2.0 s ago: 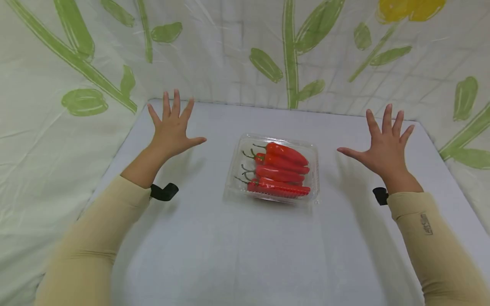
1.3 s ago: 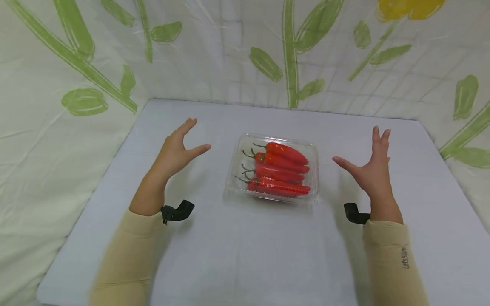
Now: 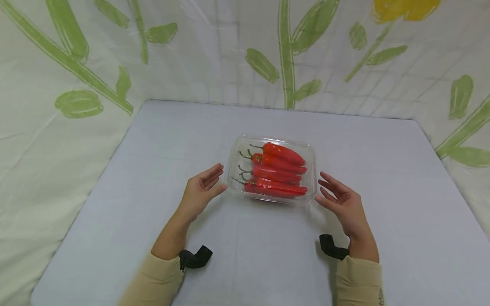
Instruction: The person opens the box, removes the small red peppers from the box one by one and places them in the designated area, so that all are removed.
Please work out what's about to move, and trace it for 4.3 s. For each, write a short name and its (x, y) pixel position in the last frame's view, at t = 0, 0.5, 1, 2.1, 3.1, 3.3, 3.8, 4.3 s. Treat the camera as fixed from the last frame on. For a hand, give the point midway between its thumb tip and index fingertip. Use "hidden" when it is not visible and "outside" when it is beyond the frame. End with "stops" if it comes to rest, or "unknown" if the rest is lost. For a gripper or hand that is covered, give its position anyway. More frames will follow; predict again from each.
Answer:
left hand: (220, 175) (223, 181) (223, 182) stops
right hand: (316, 186) (312, 189) (313, 192) (314, 192) (312, 192) (312, 191) (306, 191) (306, 193)

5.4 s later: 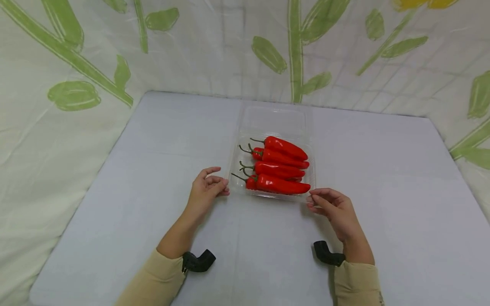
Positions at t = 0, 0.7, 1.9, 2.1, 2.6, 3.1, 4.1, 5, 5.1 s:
right hand: (308, 196) (311, 192) (317, 160) (312, 153) (295, 143) (286, 145) (285, 147) stops

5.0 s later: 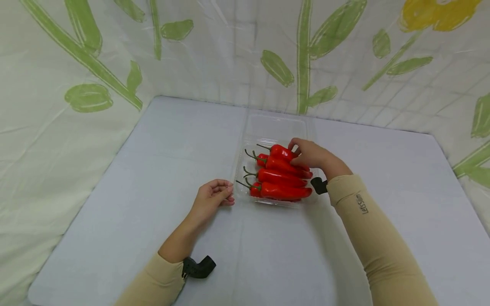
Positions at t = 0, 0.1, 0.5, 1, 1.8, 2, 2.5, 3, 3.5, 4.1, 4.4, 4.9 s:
small red pepper: (289, 156) (290, 156) (290, 158) (286, 153) (289, 146) (291, 147) (301, 147) (312, 149) (328, 145) (343, 141) (346, 138) (347, 139)
right hand: (287, 157) (287, 157) (287, 158) (285, 153) (286, 142) (288, 142) (298, 145) (314, 146) (331, 140) (345, 135) (348, 132) (350, 133)

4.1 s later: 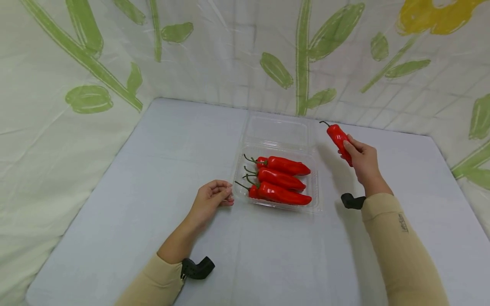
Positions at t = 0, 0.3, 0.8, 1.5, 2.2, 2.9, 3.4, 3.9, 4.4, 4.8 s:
small red pepper: (341, 143) (345, 139) (346, 140) (332, 139) (327, 142) stops
right hand: (344, 137) (347, 134) (348, 134) (333, 135) (328, 140) (329, 138) (332, 140) (327, 135) (313, 137) (302, 141)

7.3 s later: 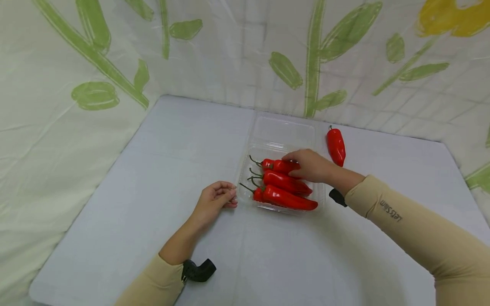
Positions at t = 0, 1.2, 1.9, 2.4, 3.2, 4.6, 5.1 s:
small red pepper: (292, 168) (291, 168) (293, 164) (298, 162) (313, 158) (355, 144) (368, 146)
right hand: (282, 169) (281, 167) (283, 162) (289, 160) (309, 157) (351, 136) (366, 135)

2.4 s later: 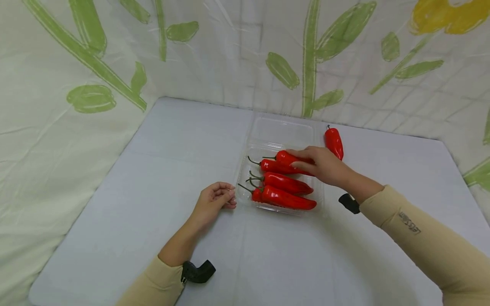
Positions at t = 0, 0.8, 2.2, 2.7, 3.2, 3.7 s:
small red pepper: (296, 162) (311, 157) (352, 143) (366, 145) (367, 147) hidden
right hand: (287, 160) (307, 157) (348, 135) (363, 134) (366, 138) unknown

